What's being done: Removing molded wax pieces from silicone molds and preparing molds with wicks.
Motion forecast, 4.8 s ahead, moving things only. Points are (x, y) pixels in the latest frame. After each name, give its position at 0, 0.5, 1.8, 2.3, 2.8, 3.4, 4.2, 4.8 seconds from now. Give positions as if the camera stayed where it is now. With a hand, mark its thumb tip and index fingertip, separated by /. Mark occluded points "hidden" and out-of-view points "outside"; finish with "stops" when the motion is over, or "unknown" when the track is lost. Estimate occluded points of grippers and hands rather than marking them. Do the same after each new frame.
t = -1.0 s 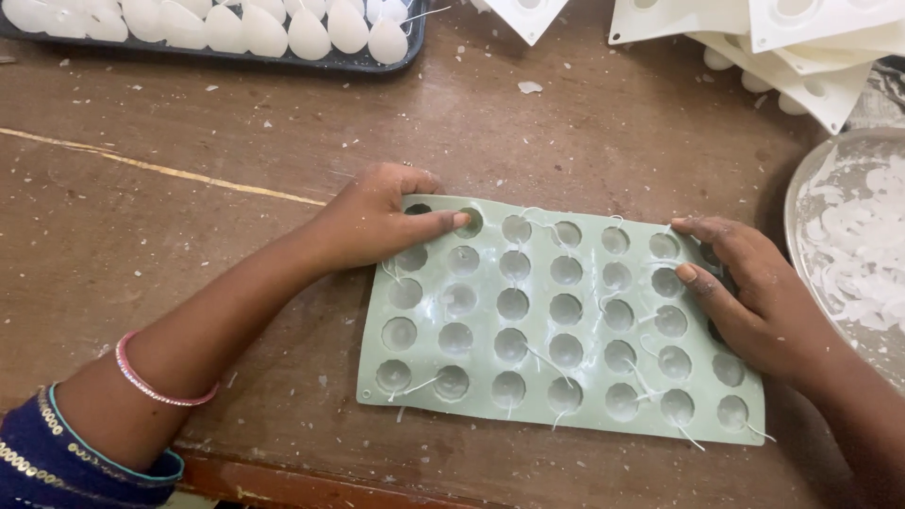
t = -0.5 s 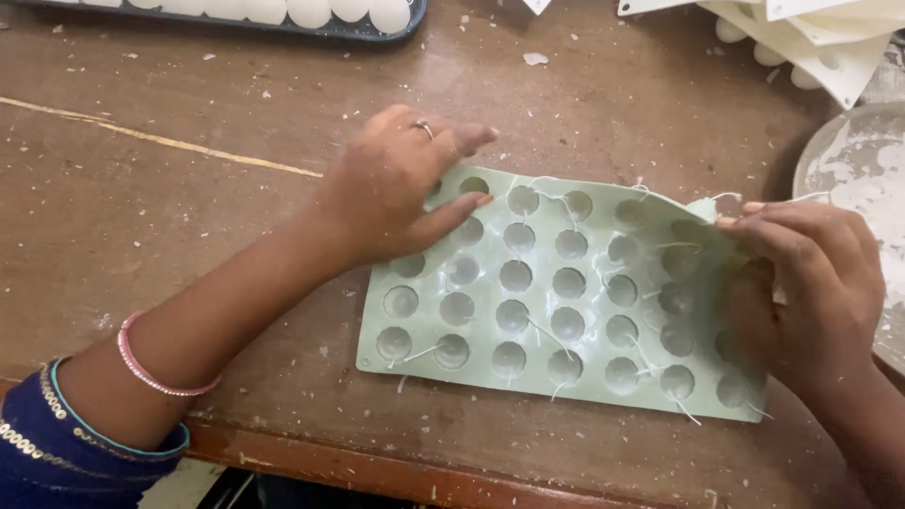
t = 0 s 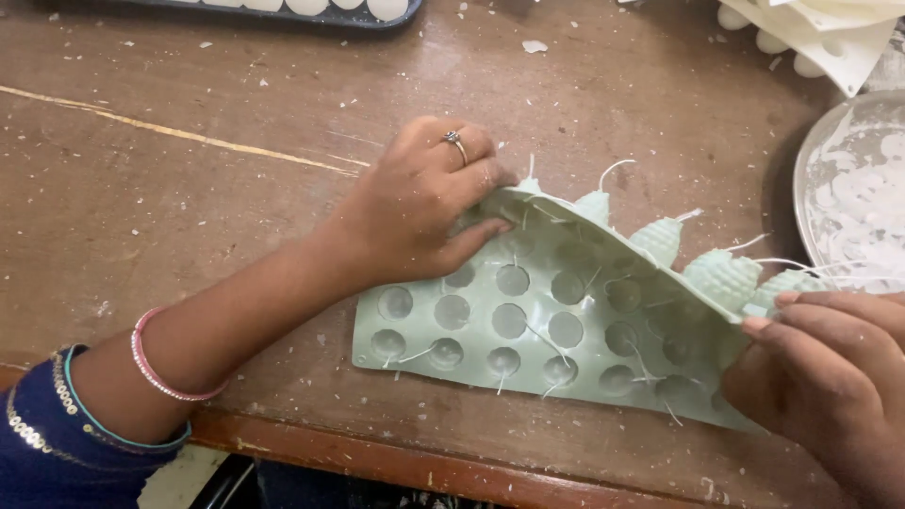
pale green silicone mold: (563, 300) (567, 297) (592, 298) (591, 301) (590, 300) (589, 303) (586, 298) (585, 296)
left hand: (502, 232)/(509, 180) (545, 255)/(531, 254) (587, 296)/(575, 220) (549, 250)/(576, 209) (541, 239)/(543, 230) (541, 244)/(532, 242) (561, 258)/(538, 238) (566, 267)/(527, 262)
right hand: (761, 332)/(758, 317) (679, 284)/(698, 246) (606, 264)/(604, 248) (606, 260)/(600, 242) (602, 266)/(583, 231) (602, 267)/(576, 237) (579, 294)/(577, 266) (571, 292)/(589, 268)

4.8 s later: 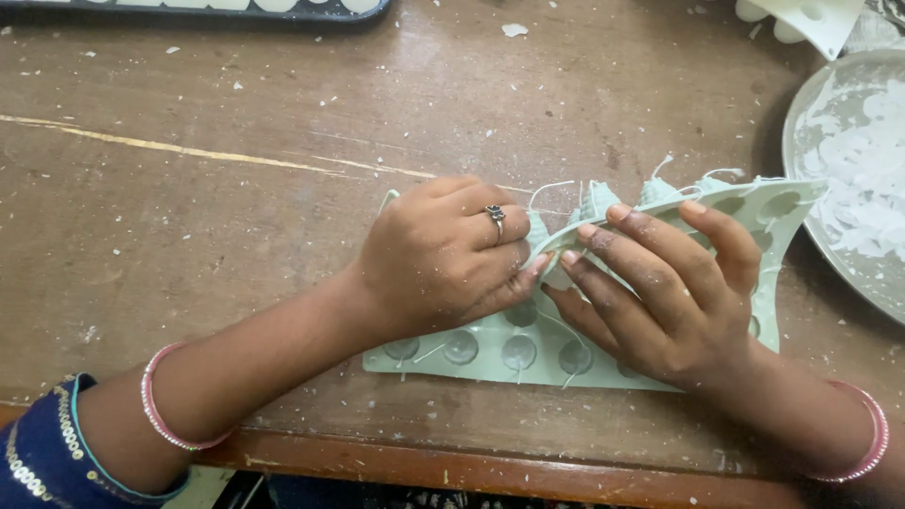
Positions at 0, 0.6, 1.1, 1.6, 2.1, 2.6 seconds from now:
white wax candle with wick: (557, 273) (573, 272) (576, 264) (579, 272) (577, 262) (583, 268)
left hand: (546, 266)/(506, 260) (549, 264)/(506, 255) (548, 263)/(503, 249) (548, 263)/(507, 252) (537, 247)/(503, 234) (541, 244)/(506, 233)
right hand: (554, 287)/(571, 263) (564, 278)/(598, 259) (566, 277)/(598, 248) (560, 278)/(596, 244) stops

